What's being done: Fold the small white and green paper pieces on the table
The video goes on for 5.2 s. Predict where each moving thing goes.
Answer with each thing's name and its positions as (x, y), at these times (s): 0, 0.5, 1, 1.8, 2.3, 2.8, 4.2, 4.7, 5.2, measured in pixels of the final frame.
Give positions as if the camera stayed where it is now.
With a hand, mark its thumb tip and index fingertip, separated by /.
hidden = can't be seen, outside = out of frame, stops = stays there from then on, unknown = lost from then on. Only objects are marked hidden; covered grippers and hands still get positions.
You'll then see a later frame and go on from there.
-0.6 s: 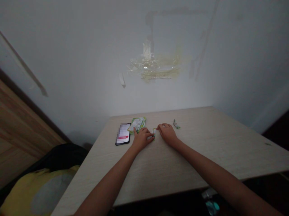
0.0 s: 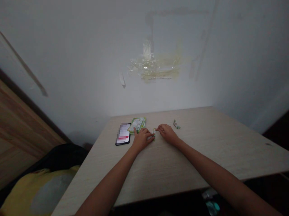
right hand: (160, 130)/(158, 130) (160, 132)/(158, 131) (160, 135)/(157, 135) (159, 140)/(156, 141) (161, 133)/(159, 134) (160, 135)/(157, 134) (160, 134)/(157, 134) (160, 136)/(158, 136) (160, 138)/(158, 139)

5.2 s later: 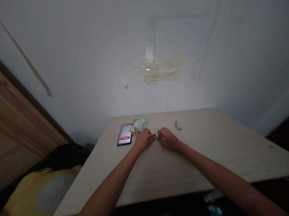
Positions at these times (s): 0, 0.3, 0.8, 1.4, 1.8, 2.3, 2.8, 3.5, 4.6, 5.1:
right hand: (162, 139)/(159, 140) (163, 141)/(159, 141) (162, 141)/(159, 143) (162, 136)/(160, 137) (161, 134)/(160, 133) (161, 133)/(158, 130) (160, 133)/(157, 129) (161, 133)/(159, 134) (162, 139)/(159, 140) (162, 140)/(159, 142)

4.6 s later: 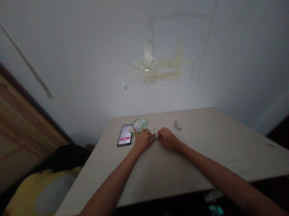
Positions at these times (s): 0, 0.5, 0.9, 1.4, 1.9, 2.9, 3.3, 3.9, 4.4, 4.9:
right hand: (162, 139)/(159, 140) (162, 140)/(159, 142) (162, 139)/(159, 141) (162, 137)/(159, 137) (161, 133)/(158, 132) (160, 133)/(157, 129) (163, 134)/(158, 132) (162, 134)/(158, 134) (161, 136)/(158, 135) (161, 138)/(159, 138)

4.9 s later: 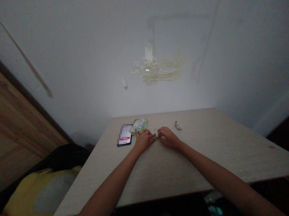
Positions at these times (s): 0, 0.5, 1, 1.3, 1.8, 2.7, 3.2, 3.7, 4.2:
right hand: (161, 138)/(159, 138) (161, 140)/(159, 141) (160, 141)/(159, 142) (161, 138)/(159, 138) (161, 135)/(159, 134) (160, 131)/(158, 130) (161, 132)/(158, 131) (161, 132)/(157, 130) (162, 132)/(159, 129)

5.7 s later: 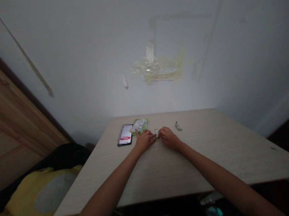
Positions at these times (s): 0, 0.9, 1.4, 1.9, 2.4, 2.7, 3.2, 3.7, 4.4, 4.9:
right hand: (164, 138)/(159, 139) (164, 140)/(159, 142) (164, 137)/(160, 138) (162, 134)/(159, 133) (162, 133)/(158, 130) (161, 133)/(157, 129) (162, 134)/(158, 129) (161, 135)/(158, 134) (161, 138)/(159, 139) (161, 141)/(160, 142)

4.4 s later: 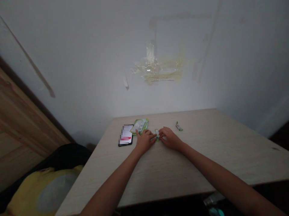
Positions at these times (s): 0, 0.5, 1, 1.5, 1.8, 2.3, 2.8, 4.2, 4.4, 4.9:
right hand: (162, 139)/(160, 139) (162, 141)/(160, 142) (163, 138)/(161, 138) (162, 137)/(160, 137) (161, 134)/(160, 133) (160, 132)/(159, 131) (161, 133)/(158, 129) (160, 138)/(158, 137) stops

